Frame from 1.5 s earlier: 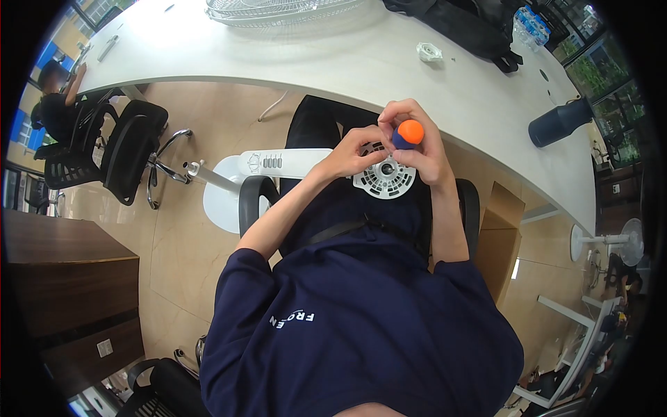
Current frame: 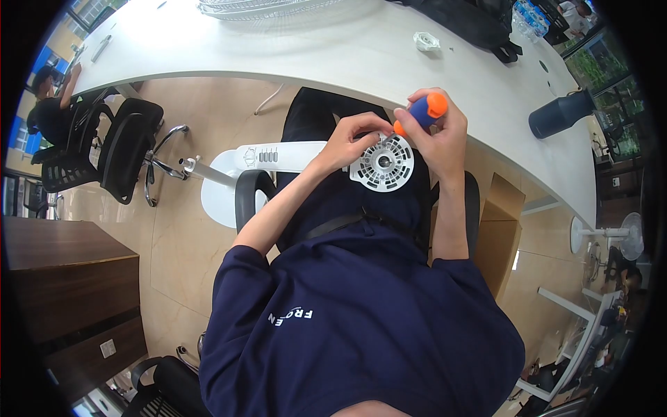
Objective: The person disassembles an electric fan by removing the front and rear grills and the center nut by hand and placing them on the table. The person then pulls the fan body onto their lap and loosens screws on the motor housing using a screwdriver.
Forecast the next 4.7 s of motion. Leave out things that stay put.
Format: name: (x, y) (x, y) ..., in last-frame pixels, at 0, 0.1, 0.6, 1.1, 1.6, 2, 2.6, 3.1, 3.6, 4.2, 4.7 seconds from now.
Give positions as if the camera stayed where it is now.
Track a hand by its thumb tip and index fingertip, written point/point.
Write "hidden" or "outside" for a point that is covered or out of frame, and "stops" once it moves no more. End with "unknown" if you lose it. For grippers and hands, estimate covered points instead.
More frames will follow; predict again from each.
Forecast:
blue and orange screwdriver: (418, 114) (422, 114) (417, 118) (417, 119) (419, 119) (406, 125) (398, 127) (400, 118) (409, 115) (406, 111) (407, 110)
right hand: (396, 113)/(410, 104) (401, 110)/(415, 102) (398, 114)/(413, 106) (397, 117)/(412, 106) (398, 117)/(413, 107) (384, 133)/(395, 117) (386, 136)/(385, 113) (378, 127)/(382, 102) (387, 119)/(392, 90) (387, 114)/(393, 94) (388, 120)/(400, 94)

